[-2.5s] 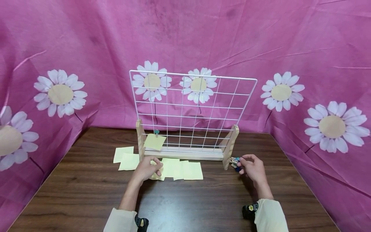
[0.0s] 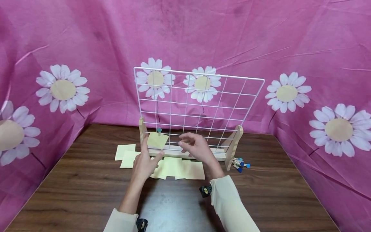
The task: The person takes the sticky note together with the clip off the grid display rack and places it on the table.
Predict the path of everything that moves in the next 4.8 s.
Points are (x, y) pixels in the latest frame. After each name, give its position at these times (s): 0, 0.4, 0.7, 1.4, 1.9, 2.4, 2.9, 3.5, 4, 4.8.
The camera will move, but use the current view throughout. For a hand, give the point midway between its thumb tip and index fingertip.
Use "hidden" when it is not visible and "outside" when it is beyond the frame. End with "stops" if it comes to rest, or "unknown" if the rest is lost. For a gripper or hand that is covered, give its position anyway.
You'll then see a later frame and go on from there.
right hand: (182, 141) (169, 135) (165, 133) (160, 130) (161, 131) (161, 132) (162, 132) stops

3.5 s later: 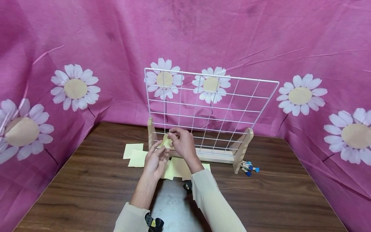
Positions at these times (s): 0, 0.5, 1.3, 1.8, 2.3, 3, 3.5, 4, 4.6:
yellow sticky note: (166, 142) (166, 141) (166, 142) (167, 142) (168, 144) (171, 146) (172, 147) (175, 149) (176, 150)
wooden clip with teal decoration: hidden hidden hidden (173, 134) (180, 136) (197, 138) (204, 140) (213, 144) (228, 148)
left hand: (166, 144) (167, 144) (166, 144) (165, 145) (165, 147) (168, 149) (169, 150) (170, 151) (172, 153)
right hand: (171, 133) (171, 133) (173, 133) (177, 132) (185, 134) (202, 136) (211, 141) (220, 144) (236, 149)

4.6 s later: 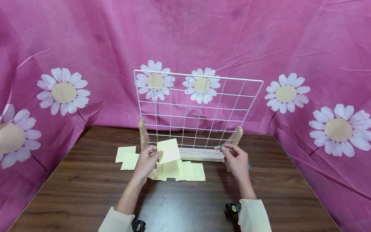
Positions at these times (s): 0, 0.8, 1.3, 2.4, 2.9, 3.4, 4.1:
yellow sticky note: (169, 151) (173, 153) (176, 158) (181, 162) (183, 165) (186, 166) (187, 167)
wooden clip with teal decoration: (220, 147) (234, 150) (237, 154) (244, 162) stops
left hand: (164, 154) (167, 156) (172, 160) (176, 163) (178, 166) (180, 166) (182, 168)
right hand: (227, 147) (242, 151) (245, 156) (253, 163) (253, 164) (251, 165) (250, 166)

